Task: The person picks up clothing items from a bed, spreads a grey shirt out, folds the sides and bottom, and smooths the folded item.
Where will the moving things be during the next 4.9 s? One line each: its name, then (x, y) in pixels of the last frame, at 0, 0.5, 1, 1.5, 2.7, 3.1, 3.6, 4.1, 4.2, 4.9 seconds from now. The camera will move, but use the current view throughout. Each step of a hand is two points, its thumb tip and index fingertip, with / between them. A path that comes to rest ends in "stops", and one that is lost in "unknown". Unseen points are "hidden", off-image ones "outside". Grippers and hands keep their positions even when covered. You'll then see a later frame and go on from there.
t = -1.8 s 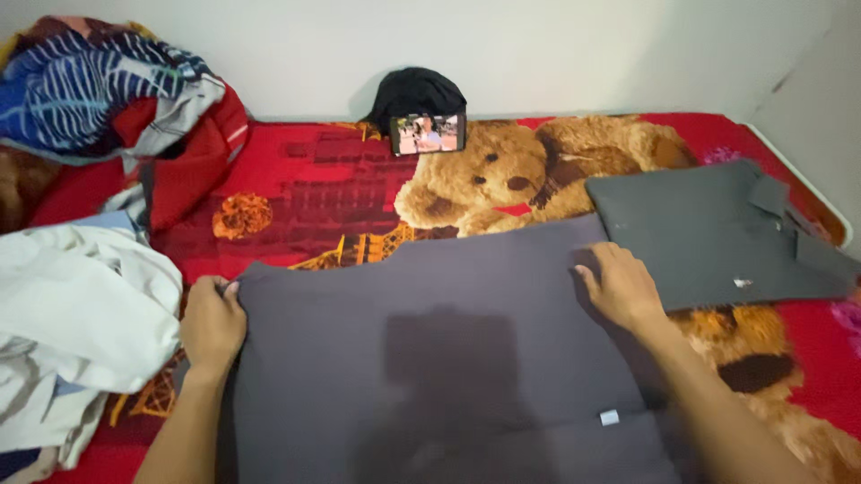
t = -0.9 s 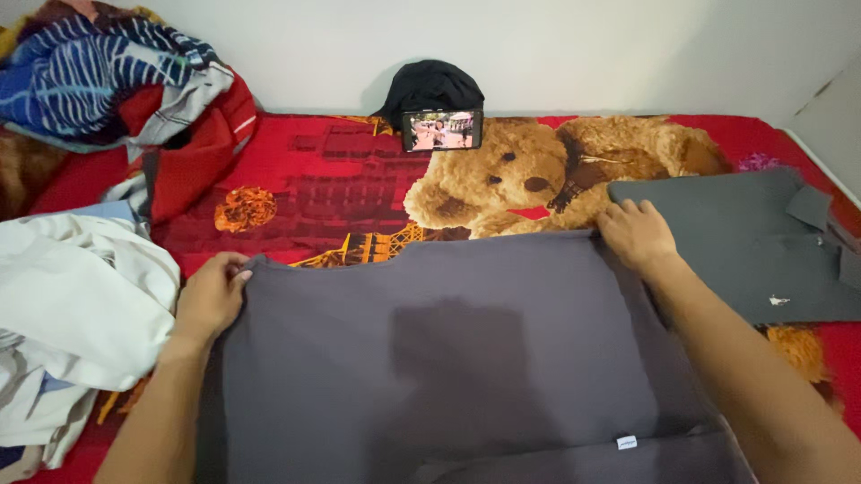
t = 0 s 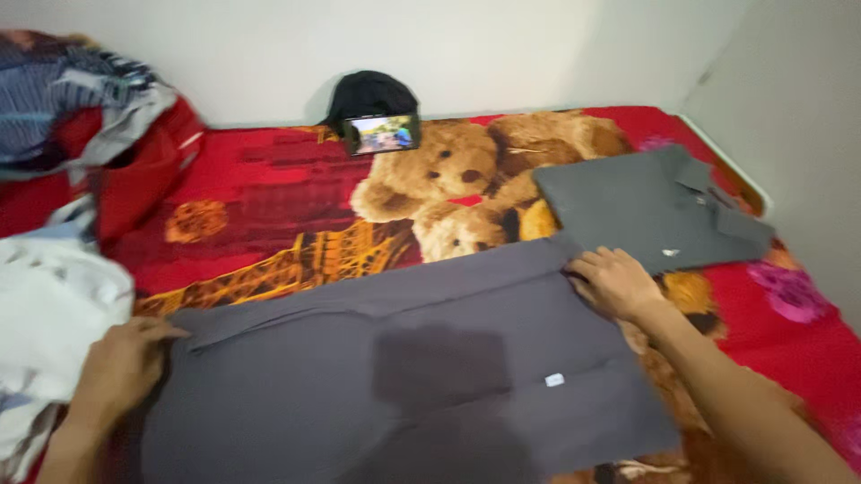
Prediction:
purplish-grey shirt with white label: (397, 380) (377, 340) stops
folded dark grey polo shirt: (648, 211) (648, 211) (648, 211) (623, 213) (632, 215) (645, 207) (660, 211) (662, 209) (656, 211) (660, 205)
left hand: (169, 344)/(186, 332) (527, 267)/(536, 252) (743, 236)/(756, 208) (767, 229)/(747, 207) (594, 203)/(576, 185) (606, 198)/(592, 153) (623, 225)/(576, 185) (642, 252)/(581, 221) (640, 264)/(587, 227) (277, 402)/(271, 375)
right hand: (580, 284)/(576, 272) (803, 259)/(746, 273) outside/(770, 264) (769, 195)/(717, 198) (717, 189)/(698, 174) (745, 176)/(726, 154) (788, 177)/(765, 190) (776, 235)/(782, 246) (783, 244)/(790, 253) (665, 329)/(661, 322)

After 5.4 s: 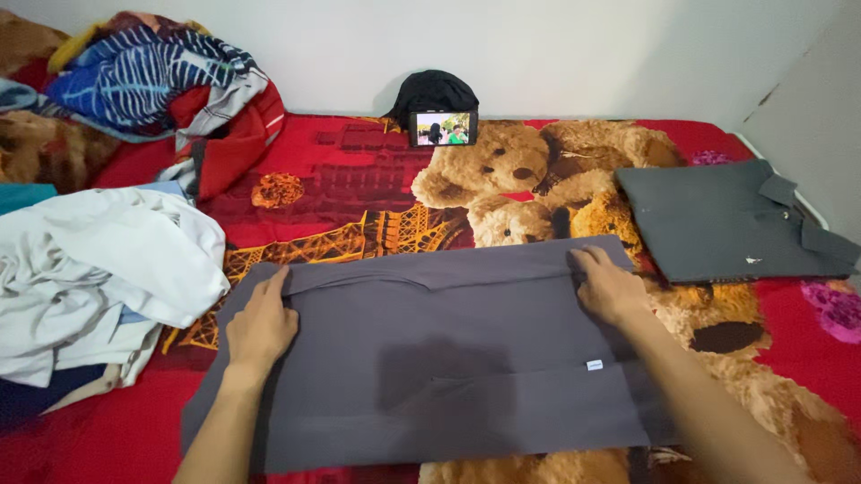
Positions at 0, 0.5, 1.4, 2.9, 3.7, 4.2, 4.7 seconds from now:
purplish-grey shirt with white label: (430, 354) (429, 348) (442, 349) (439, 353) (439, 353) (444, 357) (455, 354)
left hand: (288, 311)/(279, 265) (287, 307)/(275, 291) (240, 412)/(213, 408) (198, 443)/(184, 453) (194, 463)/(176, 464) (227, 364)/(206, 369) (277, 300)/(261, 279)
right hand: (585, 287)/(578, 251) (606, 331)/(615, 313) (654, 372)/(666, 370) (675, 377)/(686, 393) (672, 374)/(688, 378) (674, 361)/(694, 370) (641, 280)/(650, 278)

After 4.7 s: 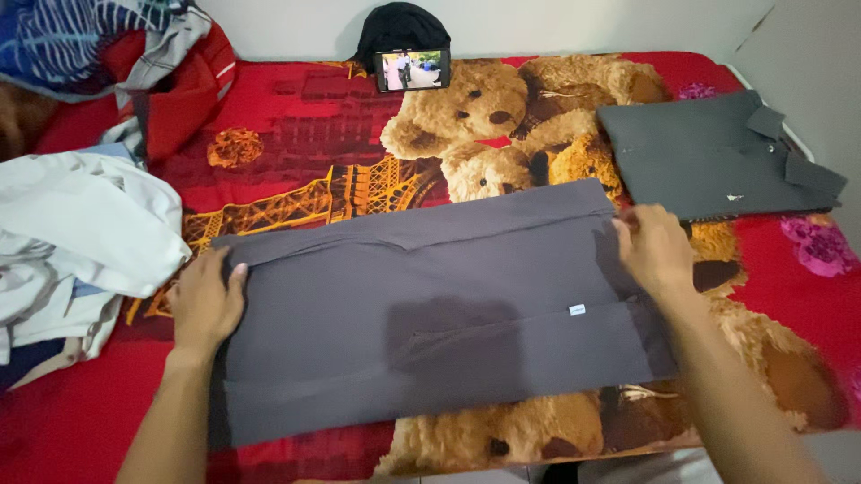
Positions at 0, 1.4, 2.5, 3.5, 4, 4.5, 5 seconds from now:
purplish-grey shirt with white label: (430, 309) (438, 279) (423, 276) (424, 280) (424, 280) (423, 282) (431, 280)
left hand: (241, 267)/(221, 247) (270, 200)/(259, 189) (251, 222)/(251, 211) (239, 205)/(234, 213) (243, 211)/(239, 210) (333, 220)/(324, 195) (435, 222)/(435, 215)
right hand: (617, 222)/(625, 219) (594, 159)/(592, 141) (596, 181)/(595, 172) (608, 199)/(607, 189) (596, 214)/(600, 202) (550, 219)/(549, 192) (545, 216)/(543, 204)

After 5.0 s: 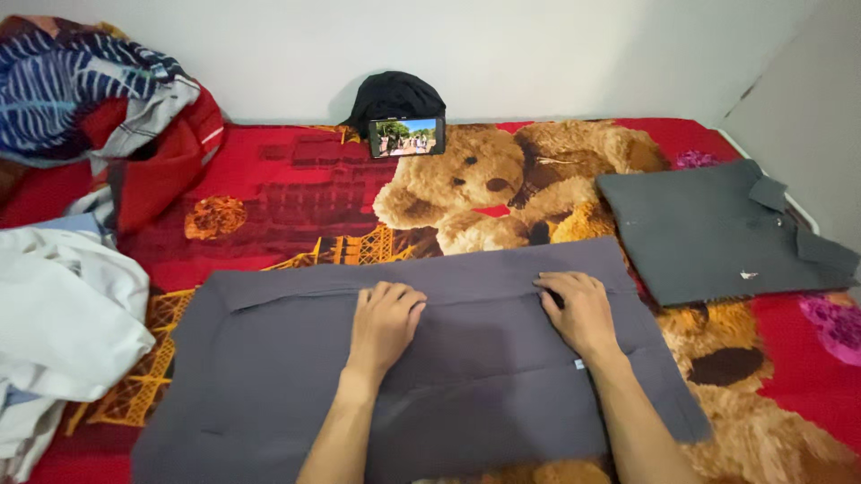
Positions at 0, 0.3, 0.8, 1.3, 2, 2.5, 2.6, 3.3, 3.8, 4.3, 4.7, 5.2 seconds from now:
purplish-grey shirt with white label: (417, 366) (414, 356) (432, 354) (414, 351) (387, 354) (396, 354) (395, 354) (399, 360) (411, 365) (408, 365) (401, 365) (414, 376)
left hand: (421, 305)/(421, 296) (415, 298)/(415, 289) (294, 268)/(283, 261) (228, 275)/(206, 264) (221, 271)/(218, 255) (226, 286)/(216, 270) (225, 286)/(214, 270) (224, 289)/(208, 274) (214, 291)/(205, 277) (208, 293)/(201, 279) (188, 294)/(189, 280) (466, 297)/(472, 268)
right hand: (541, 295)/(538, 281) (550, 285)/(544, 273) (544, 290)/(540, 277) (446, 319)/(438, 285) (406, 274)/(404, 264) (406, 310)/(403, 301) (406, 311)/(403, 302) (478, 304)/(469, 281) (609, 293)/(589, 271) (612, 301)/(596, 282) (619, 303)/(599, 279) (505, 290)/(487, 268)

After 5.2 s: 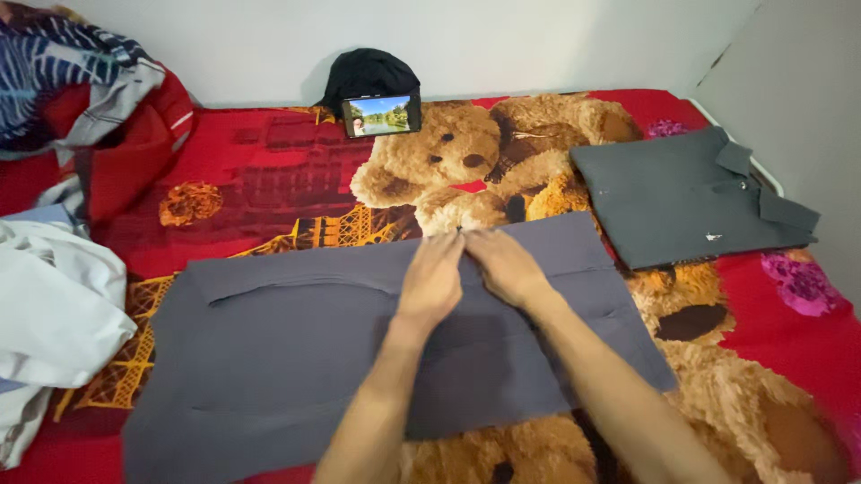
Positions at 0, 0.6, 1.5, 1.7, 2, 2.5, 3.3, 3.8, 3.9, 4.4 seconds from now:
left hand: (447, 265)/(452, 237) (473, 278)/(451, 234) (473, 279)/(448, 235) (445, 269)/(422, 235) (320, 265)/(304, 239) (237, 276)/(207, 251) (219, 370)/(188, 326) (225, 422)/(211, 380) (218, 418)/(201, 379) (398, 387)/(390, 367)
right hand: (486, 258)/(468, 237) (475, 270)/(476, 231) (537, 247)/(552, 214) (535, 244)/(554, 210) (535, 243)/(555, 209) (535, 243)/(553, 209) (536, 325)/(539, 280) (590, 354)/(607, 317) (595, 351)/(618, 312) (560, 392)/(563, 355)

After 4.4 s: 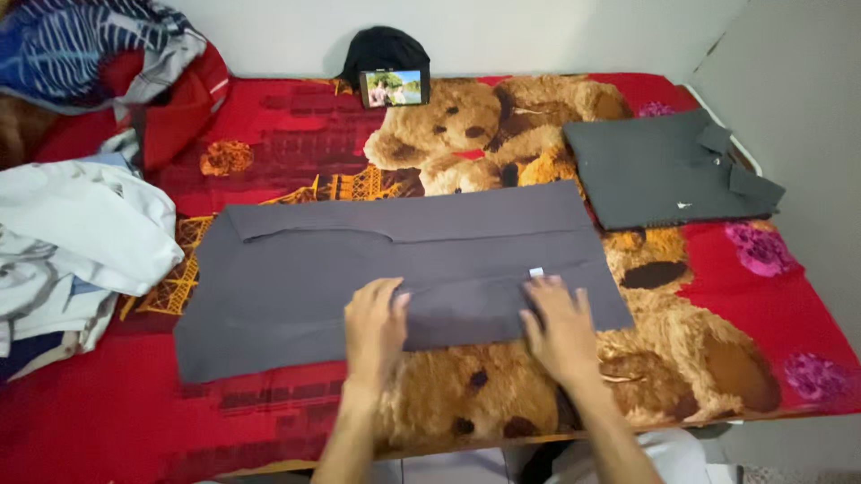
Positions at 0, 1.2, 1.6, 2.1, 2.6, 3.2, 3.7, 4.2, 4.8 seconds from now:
left hand: (395, 300)/(389, 284) (494, 327)/(480, 285) (436, 325)/(418, 284) (307, 317)/(286, 280) (412, 333)/(416, 307) (442, 323)/(447, 322) (246, 247)/(245, 247) (242, 209)/(237, 207) (238, 216)/(233, 204)
right hand: (532, 317)/(537, 288) (532, 323)/(544, 284) (573, 318)/(593, 283) (571, 314)/(592, 279) stops

